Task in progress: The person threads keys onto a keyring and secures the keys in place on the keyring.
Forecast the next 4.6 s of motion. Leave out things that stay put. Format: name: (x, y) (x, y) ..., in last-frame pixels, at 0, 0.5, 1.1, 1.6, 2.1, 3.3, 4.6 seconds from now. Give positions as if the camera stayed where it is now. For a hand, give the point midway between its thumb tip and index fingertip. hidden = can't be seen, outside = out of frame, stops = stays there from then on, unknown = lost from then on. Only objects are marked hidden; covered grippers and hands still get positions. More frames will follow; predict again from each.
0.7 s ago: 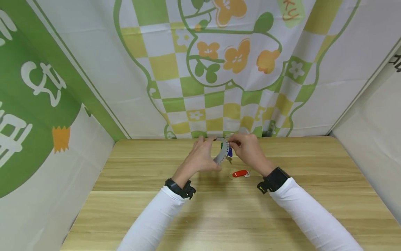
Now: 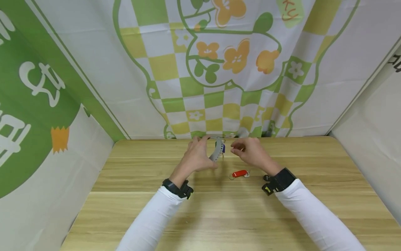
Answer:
key with red tag: (239, 174) (239, 174) (234, 172) (234, 164) (234, 154) stops
right hand: (225, 149) (225, 168) (224, 174) (225, 166) (228, 147) (227, 141) (226, 140)

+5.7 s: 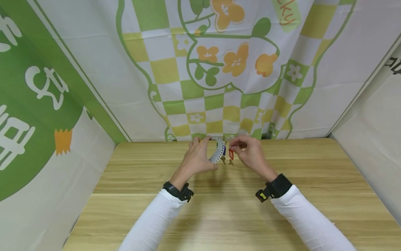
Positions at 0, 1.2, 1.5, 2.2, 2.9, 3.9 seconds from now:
key with red tag: (231, 154) (229, 156) (227, 158) stops

